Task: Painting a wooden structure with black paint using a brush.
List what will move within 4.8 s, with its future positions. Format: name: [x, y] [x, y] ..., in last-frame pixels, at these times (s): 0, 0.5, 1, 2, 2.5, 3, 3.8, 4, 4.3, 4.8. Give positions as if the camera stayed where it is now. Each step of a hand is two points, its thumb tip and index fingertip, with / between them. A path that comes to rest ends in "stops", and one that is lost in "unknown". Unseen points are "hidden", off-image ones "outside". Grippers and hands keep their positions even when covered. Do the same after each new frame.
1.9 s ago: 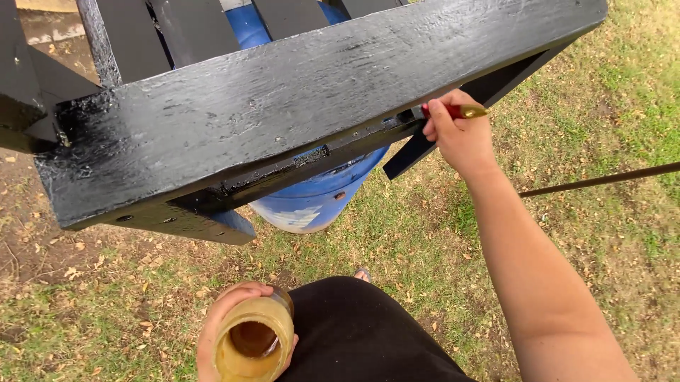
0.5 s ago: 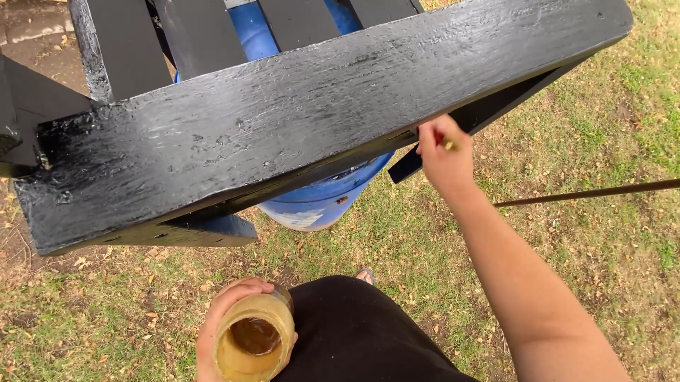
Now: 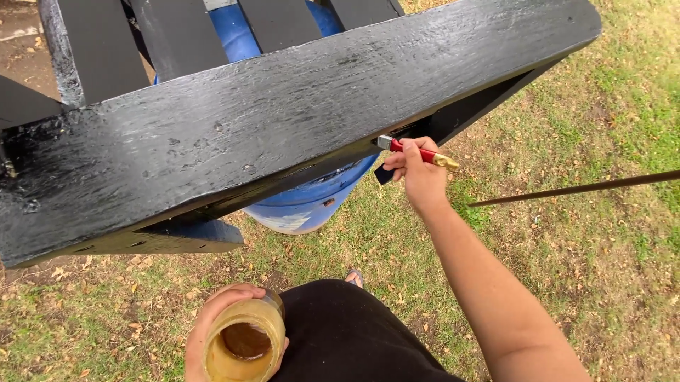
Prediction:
red-handled paintbrush: [409, 150] [419, 136] [418, 145] [416, 162] [435, 182] [409, 166] [408, 213] [419, 210] [519, 203] [524, 233]
yellowish glass jar: [245, 336] [241, 347] [240, 355] [246, 346] [250, 343] [261, 346] [266, 339] [269, 326] [299, 304] [358, 293]
left hand: [290, 336]/[252, 290] [284, 343]/[245, 301] [255, 339]/[244, 310] [279, 353]/[252, 299] [293, 347]/[255, 295] [305, 345]/[268, 297] [307, 342]/[269, 297] [305, 341]/[266, 292] [325, 328]/[289, 275] [387, 306]/[354, 262]
right hand: [404, 141]/[400, 149] [416, 144]/[416, 148] [404, 122]/[409, 144] [412, 163]/[409, 159] [438, 189]/[430, 182] [406, 173]/[407, 152] [417, 237]/[401, 209] [427, 235]/[413, 209] [512, 210]/[501, 201] [509, 246]/[516, 235]

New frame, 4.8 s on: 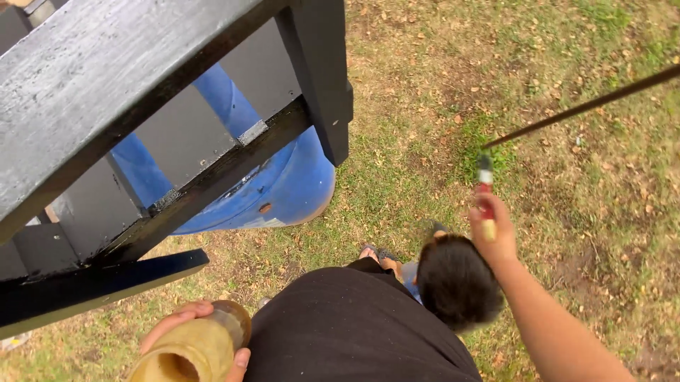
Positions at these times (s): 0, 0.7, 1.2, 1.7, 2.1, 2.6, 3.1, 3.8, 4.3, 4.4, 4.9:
red-handled paintbrush: [486, 193] [516, 182] [418, 258] [346, 349] outside outside outside [135, 360] [199, 306] [219, 283] [242, 215]
yellowish glass jar: [194, 346] [241, 313] [190, 369] outside outside outside outside [87, 375] [124, 332] [129, 325] outside
left hand: [242, 349]/[195, 309] [287, 319]/[243, 276] [244, 364]/[196, 316] outside/[95, 359] outside outside/[7, 377] outside/[21, 361] [99, 354]/[48, 343] [142, 331]/[101, 308] [155, 332]/[115, 305] outside/[96, 353]
right hand: [469, 214]/[477, 197] [498, 202]/[503, 189] [414, 285]/[412, 261] [358, 354]/[351, 328] outside outside outside [124, 349]/[129, 366] [215, 284]/[181, 300] [243, 274]/[202, 281] [239, 235]/[239, 211]

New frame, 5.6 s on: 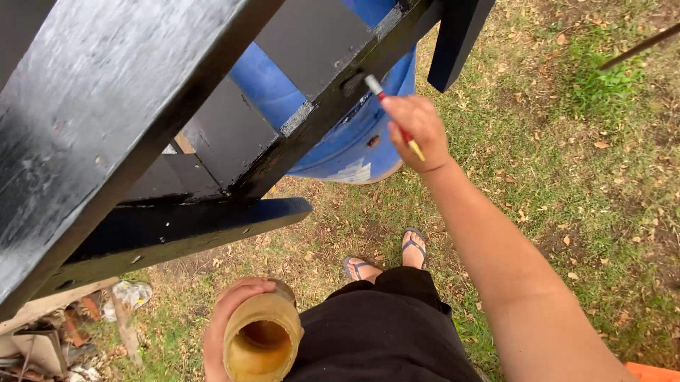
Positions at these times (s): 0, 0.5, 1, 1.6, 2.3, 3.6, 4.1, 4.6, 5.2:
red-handled paintbrush: [387, 109] [389, 115] [436, 68] [452, 83] [469, 45] [460, 112] [364, 131] [298, 216] [300, 185]
yellowish glass jar: [263, 332] [301, 318] [295, 317] [273, 310] [279, 303] [279, 325] [247, 360] outside outside
left hand: [290, 322]/[262, 289] [340, 319]/[296, 283] [335, 335]/[289, 290] [271, 321]/[265, 291] [303, 318]/[270, 280] [326, 318]/[275, 280] [295, 351]/[239, 317] outside/[177, 360] outside/[159, 371]
right hand: [396, 116]/[384, 104] [393, 126]/[379, 112] [435, 85]/[436, 62] [445, 96]/[443, 78] [467, 62]/[458, 47] [457, 150]/[449, 144] [365, 147]/[362, 129] [303, 221]/[297, 211] [308, 202]/[304, 184]

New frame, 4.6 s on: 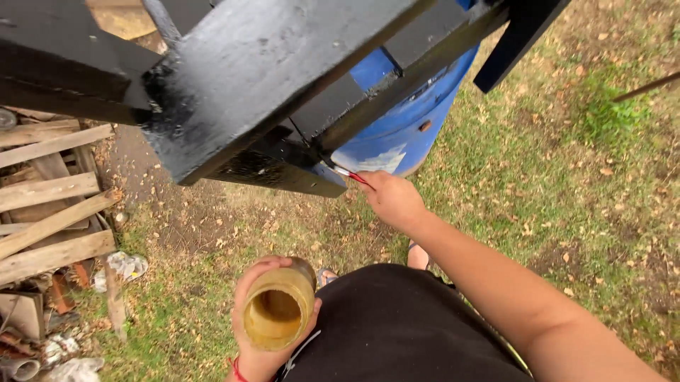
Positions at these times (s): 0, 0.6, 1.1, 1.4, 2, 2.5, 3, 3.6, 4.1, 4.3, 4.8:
red-handled paintbrush: [356, 177] [363, 148] [360, 177] [378, 149] [354, 173] [384, 167] [386, 160] [348, 189] [343, 168] [361, 171] [378, 151]
yellowish glass jar: [279, 303] [259, 312] [272, 310] [282, 315] [291, 313] [289, 321] [290, 332] [276, 342] [281, 330] [276, 339] [265, 345]
left hand: [320, 303]/[277, 266] [300, 311]/[257, 275] [313, 307]/[269, 269] [323, 312]/[278, 273] [331, 312]/[287, 272] [329, 317]/[284, 279] [332, 326]/[284, 290] [319, 334]/[270, 299] [323, 325]/[275, 291] [317, 331]/[270, 296] [308, 336]/[257, 304]
right hand: [362, 181]/[353, 173] [370, 164]/[365, 148] [368, 190]/[361, 170] [388, 161]/[382, 148] [368, 189]/[359, 165] [390, 178]/[383, 162] [393, 169]/[388, 154] [359, 194]/[352, 178] [351, 176]/[346, 174] [367, 177]/[361, 177] [386, 161]/[379, 149]

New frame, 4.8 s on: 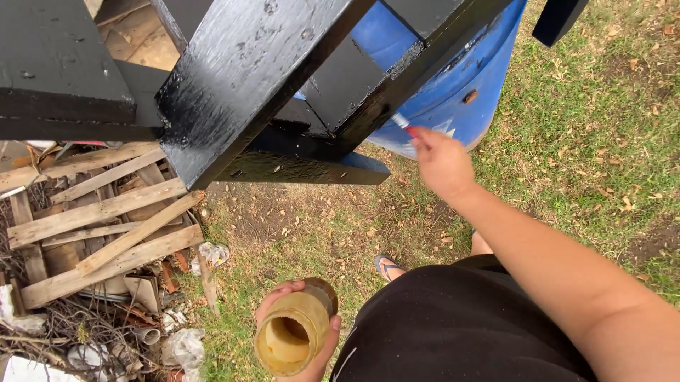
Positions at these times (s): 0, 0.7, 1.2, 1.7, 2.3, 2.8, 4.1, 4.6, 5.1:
red-handled paintbrush: [410, 131] [376, 160] [436, 128] [386, 159] [380, 145] [381, 145] [413, 140] [403, 148] [453, 102]
yellowish glass jar: [295, 327] [296, 331] [295, 331] [293, 332] [287, 341] [287, 349] [286, 345] [284, 342] [281, 338]
left hand: [337, 320]/[287, 289] [336, 325]/[288, 294] [336, 325]/[286, 296] [333, 327]/[285, 298] [330, 333]/[276, 306] [327, 340]/[274, 313] [326, 334]/[272, 312] [324, 332]/[271, 308] [320, 328]/[269, 304]
right hand: [420, 140]/[412, 128] [389, 166]/[377, 158] [433, 142]/[426, 139] [395, 169]/[391, 175] [390, 162]/[385, 142] [391, 150]/[388, 158] [420, 156]/[408, 146] [411, 159]/[397, 148] [456, 118]/[448, 105]

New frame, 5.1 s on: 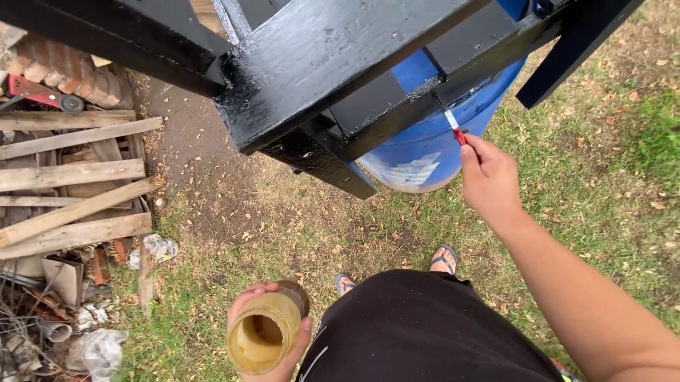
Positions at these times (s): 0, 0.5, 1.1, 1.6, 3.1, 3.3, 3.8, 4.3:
red-handled paintbrush: [459, 135] [383, 175] [477, 109] [413, 154] [506, 187] [491, 199] [358, 250] [272, 276]
yellowish glass jar: [268, 328] [257, 313] [245, 297] [283, 277] [269, 261] [271, 287] [163, 297] [101, 311]
left hand: [308, 323]/[261, 291] [298, 313]/[253, 277] [285, 300]/[246, 260] [322, 282]/[282, 238] [304, 259]/[245, 243] [286, 279]/[234, 269] [182, 300]/[147, 283] [117, 309]/[87, 292]
right hand: [460, 149]/[453, 137] [392, 187]/[384, 174] [475, 125]/[468, 113] [418, 162]/[410, 165] [516, 204]/[514, 192] [501, 214]/[495, 200] [361, 263]/[361, 246] [270, 292]/[276, 271]

